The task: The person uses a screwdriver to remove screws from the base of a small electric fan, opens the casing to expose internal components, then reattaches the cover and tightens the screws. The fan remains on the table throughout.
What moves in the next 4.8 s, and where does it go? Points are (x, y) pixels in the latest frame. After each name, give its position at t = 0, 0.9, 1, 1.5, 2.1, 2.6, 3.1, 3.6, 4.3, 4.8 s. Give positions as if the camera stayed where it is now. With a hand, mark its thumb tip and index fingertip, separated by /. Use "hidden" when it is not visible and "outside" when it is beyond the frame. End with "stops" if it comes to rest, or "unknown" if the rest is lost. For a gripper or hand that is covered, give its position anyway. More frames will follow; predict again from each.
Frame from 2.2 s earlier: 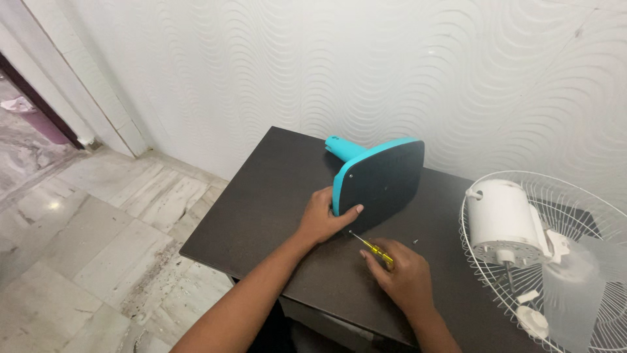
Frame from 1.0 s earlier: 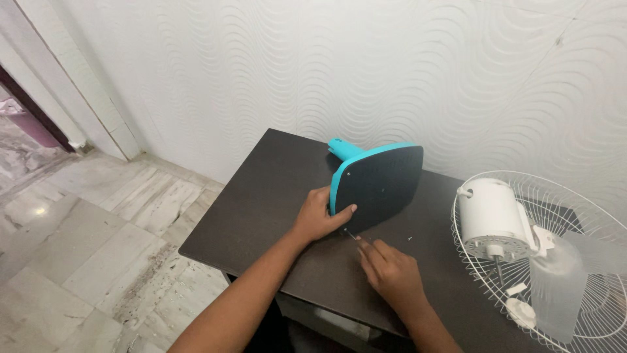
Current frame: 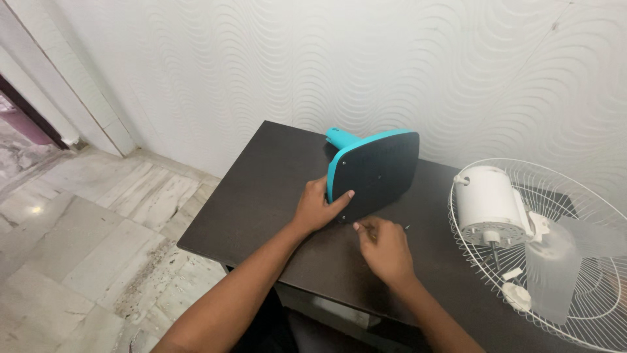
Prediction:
teal fan base with black bottom plate: (373, 174) (371, 173) (369, 175) (353, 163) (347, 158) (348, 158) (348, 158) (344, 161) (383, 160) (378, 151)
yellow-handled screwdriver: (364, 227) (358, 233) (364, 229) (429, 227) (426, 215) stops
left hand: (351, 193)/(343, 186) (349, 194)/(344, 185) (352, 192)/(346, 181) (323, 167)/(314, 168) (313, 161)/(302, 159) (314, 161)/(303, 158) (314, 162)/(302, 159) (313, 156)/(304, 150) (378, 140)/(364, 111) (370, 187)/(354, 171)
right hand: (357, 225)/(358, 228) (363, 228)/(357, 235) (372, 227)/(364, 231) (421, 242)/(431, 233) (401, 231)/(409, 224) (397, 231)/(401, 223) (404, 229)/(405, 221) (379, 227)/(384, 226) (379, 231)/(384, 229) (379, 214)/(379, 206)

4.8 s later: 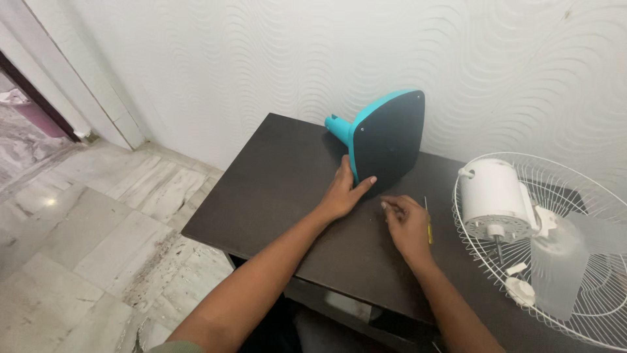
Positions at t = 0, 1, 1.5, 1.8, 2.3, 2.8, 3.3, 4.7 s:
teal fan base with black bottom plate: (385, 142) (364, 137) (373, 143) (377, 142) (376, 143) (376, 141) (376, 142) (360, 135)
yellow-handled screwdriver: (429, 227) (429, 227) (429, 227) (429, 227) (429, 227) (429, 227) (429, 227) (403, 202)
left hand: (375, 178)/(361, 162) (377, 187)/(362, 172) (380, 196)/(371, 171) (382, 196)/(374, 172) (382, 197)/(374, 171) (382, 195)/(375, 171) (383, 196)/(372, 172) (374, 183)/(362, 166)
right hand: (385, 205)/(384, 198) (389, 204)/(390, 197) (387, 203)/(388, 199) (387, 203)/(387, 199) (387, 205)/(389, 200) (387, 203)/(389, 199) (386, 204)/(392, 197) (399, 209)/(401, 202)

